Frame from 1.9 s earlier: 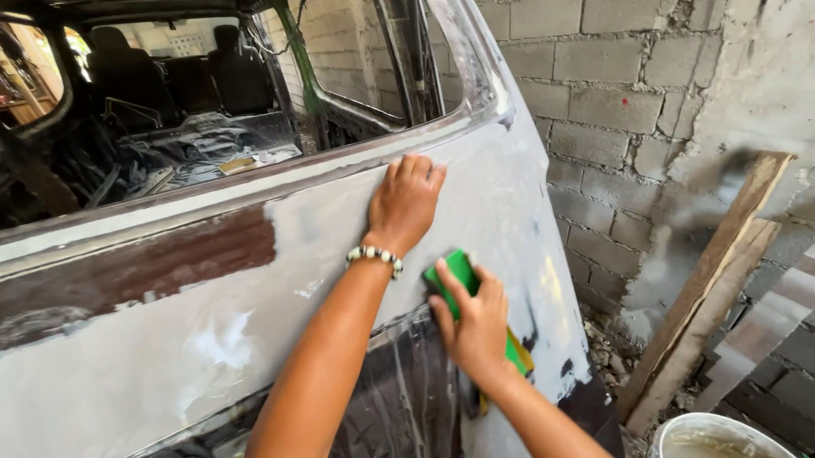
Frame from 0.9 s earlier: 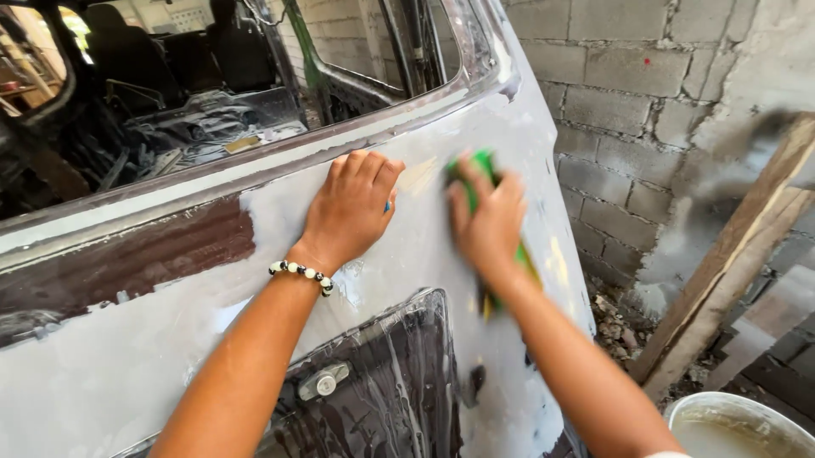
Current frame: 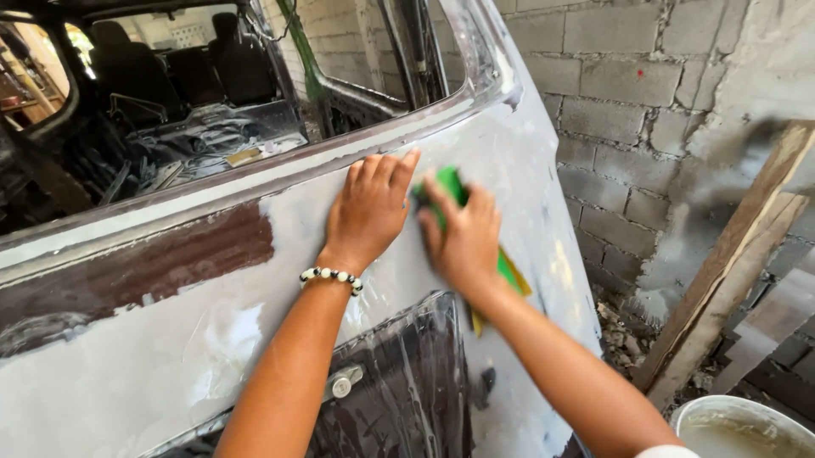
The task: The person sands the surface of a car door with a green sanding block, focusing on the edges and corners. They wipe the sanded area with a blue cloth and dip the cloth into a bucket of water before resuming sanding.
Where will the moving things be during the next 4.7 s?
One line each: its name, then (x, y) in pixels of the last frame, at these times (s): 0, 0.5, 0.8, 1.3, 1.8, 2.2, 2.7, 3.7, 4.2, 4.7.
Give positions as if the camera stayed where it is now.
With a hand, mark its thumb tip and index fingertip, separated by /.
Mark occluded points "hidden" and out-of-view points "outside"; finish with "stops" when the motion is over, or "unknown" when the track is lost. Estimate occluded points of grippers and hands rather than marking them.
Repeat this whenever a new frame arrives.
green sanding block with sandpaper: (471, 239) (463, 259) (488, 226) (465, 268) (481, 268) (506, 234) (519, 214) (548, 163) (544, 159) (522, 172)
left hand: (404, 196)/(413, 151) (399, 196)/(406, 141) (398, 195)/(403, 141) (396, 194)/(398, 141) (397, 200)/(407, 147) (402, 202)/(414, 152) (414, 200)/(429, 155) (423, 200)/(435, 155) (426, 198)/(439, 152) (427, 198)/(434, 147)
right hand: (431, 200)/(438, 165) (421, 225)/(426, 189) (439, 197)/(446, 165) (420, 236)/(424, 199) (433, 244)/(438, 207) (470, 193)/(481, 160) (487, 166)/(494, 140) (521, 127)/(530, 107) (514, 118)/(522, 98) (500, 124)/(512, 103)

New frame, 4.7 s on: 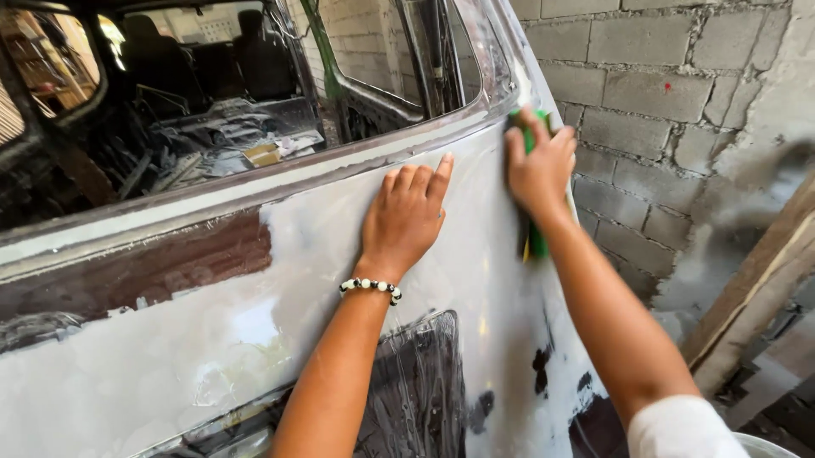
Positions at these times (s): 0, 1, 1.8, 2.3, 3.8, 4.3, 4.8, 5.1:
green sanding block with sandpaper: (535, 183) (539, 254) (545, 201) (565, 177) (513, 224) (514, 218) (519, 195) (483, 262)
blue cloth: hidden hidden (460, 188) (409, 209) (405, 198) (411, 197) stops
left hand: (438, 206)/(447, 156) (468, 171)/(476, 159) (469, 177)/(473, 158) (419, 201)/(413, 179) (418, 190)/(410, 167) (421, 185)/(413, 165) (428, 185)/(411, 155) (426, 190)/(404, 167)
right hand: (515, 134)/(528, 113) (506, 217)/(521, 184) (519, 165)/(530, 142) (540, 139)/(551, 117) (485, 174)/(493, 143) (485, 177)/(495, 147) (483, 155)/(494, 128) (449, 210)/(458, 177)

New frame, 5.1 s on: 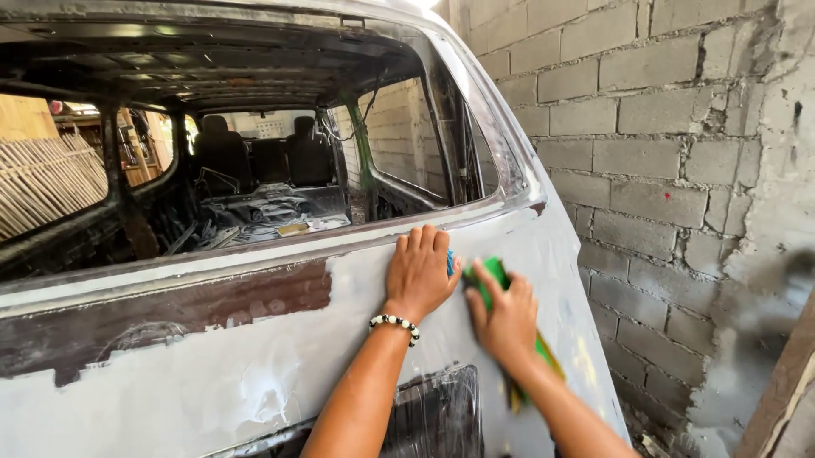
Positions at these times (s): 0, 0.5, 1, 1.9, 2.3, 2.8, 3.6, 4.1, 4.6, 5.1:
green sanding block with sandpaper: (509, 328) (520, 296) (528, 284) (574, 285) (579, 305) (591, 259) (600, 318) (598, 280) (596, 268) (594, 278)
blue cloth: (450, 263) (450, 272) (451, 274) (482, 279) (516, 268) (526, 274) (529, 274) stops
left hand: (460, 260)/(443, 240) (454, 273)/(449, 245) (454, 272)/(449, 237) (486, 273)/(480, 244) (524, 267)/(518, 241) (531, 268)/(525, 245) stops
right hand: (480, 279)/(488, 252) (483, 265)/(491, 239) (498, 251)/(509, 228) (546, 251)/(555, 232) (541, 284)/(547, 257) (563, 231)/(570, 210) (561, 289)/(569, 263) (566, 255)/(574, 233) (568, 236)/(575, 217) (575, 246)/(583, 227)

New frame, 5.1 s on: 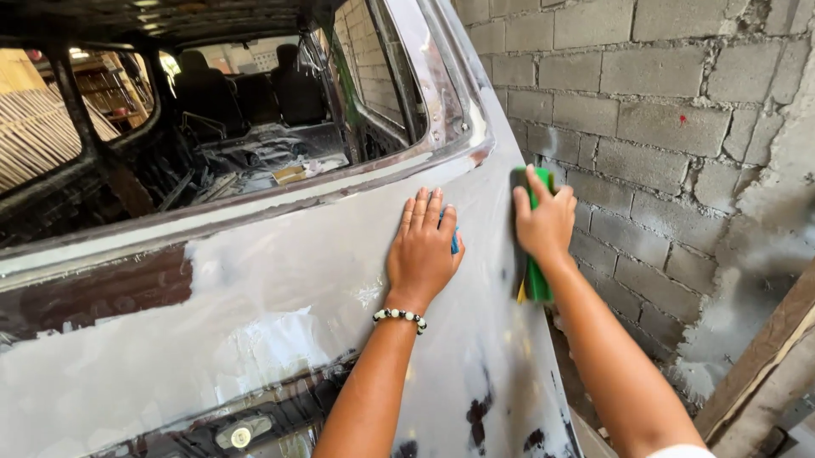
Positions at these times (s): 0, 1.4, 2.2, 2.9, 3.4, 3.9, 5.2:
green sanding block with sandpaper: (536, 234) (536, 216) (525, 224) (466, 324) (455, 376) (431, 426) (446, 367)
blue cloth: (452, 239) (454, 234) (453, 255) (352, 280) (352, 278) (347, 278) (295, 294)
left hand: (456, 232)/(447, 207) (458, 225)/(449, 202) (456, 249)/(451, 222) (367, 283)/(340, 233) (362, 280)/(336, 234) (358, 279)/(334, 227) (303, 295)/(297, 265)
right hand: (514, 197)/(527, 174) (520, 178)/(532, 160) (502, 189)/(512, 169) (433, 280)/(434, 247) (425, 332)/(429, 299) (401, 385)/(407, 352) (399, 361)/(389, 329)

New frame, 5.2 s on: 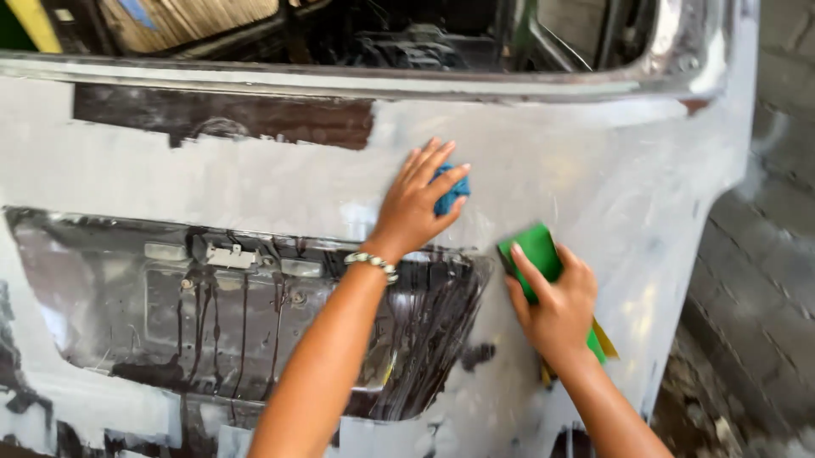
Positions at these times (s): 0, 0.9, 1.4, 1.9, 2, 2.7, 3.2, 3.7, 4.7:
green sanding block with sandpaper: (555, 296) (414, 219) (379, 201) (376, 187) (408, 137) (416, 167) (431, 168) (437, 163) (631, 158)
blue cloth: (450, 190) (335, 187) (319, 176) (317, 181) (315, 179) (312, 180) (340, 185) (346, 156) (436, 142)
left hand: (455, 193)/(460, 166) (342, 189)/(334, 165) (330, 180)/(313, 146) (324, 181)/(307, 147) (325, 180)/(308, 148) (322, 180)/(306, 148) (348, 189)/(335, 168) (358, 160)/(344, 141) (442, 149)/(437, 126)
right hand: (513, 276)/(517, 246) (373, 188)/(369, 152) (350, 168)/(347, 129) (348, 153)/(345, 116) (378, 108)/(382, 72) (390, 131)/(392, 97) (403, 132)/(407, 96) (408, 133)/(410, 95) (599, 114)/(616, 88)

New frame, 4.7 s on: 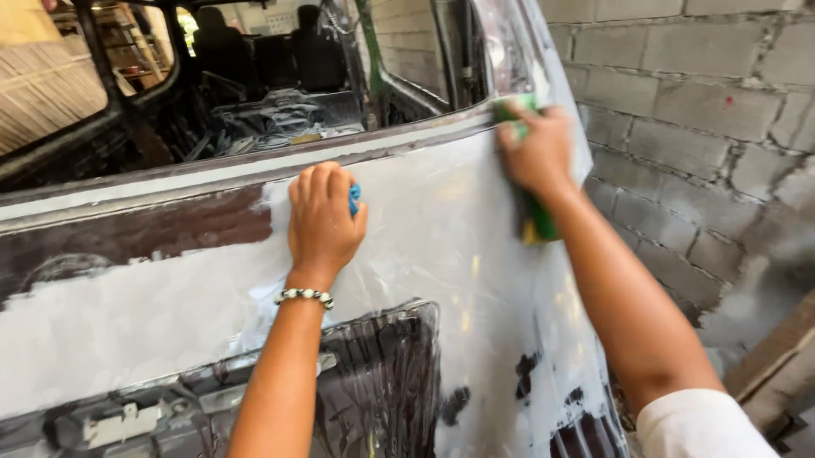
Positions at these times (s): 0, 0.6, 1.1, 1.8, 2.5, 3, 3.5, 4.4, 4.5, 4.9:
green sanding block with sandpaper: (531, 168) (545, 159) (521, 182) (566, 188) (574, 182) (551, 176) (550, 173) (560, 164) (554, 171) (554, 156)
blue cloth: (354, 198) (356, 200) (390, 182) (542, 123) (385, 192) stops
left hand: (361, 203)/(351, 183) (361, 201)/(353, 184) (400, 184)/(387, 164) (534, 122)/(534, 107) (398, 185)/(389, 173) (390, 186)/(384, 168) stops
right hand: (493, 135)/(499, 109) (527, 117)/(539, 95) (493, 142)/(498, 114) (544, 147)/(557, 117) (530, 137)/(542, 118) (511, 130)/(522, 109) (523, 117)/(536, 105) (533, 109)/(547, 96) (526, 116)/(539, 101) (520, 112)/(531, 94)

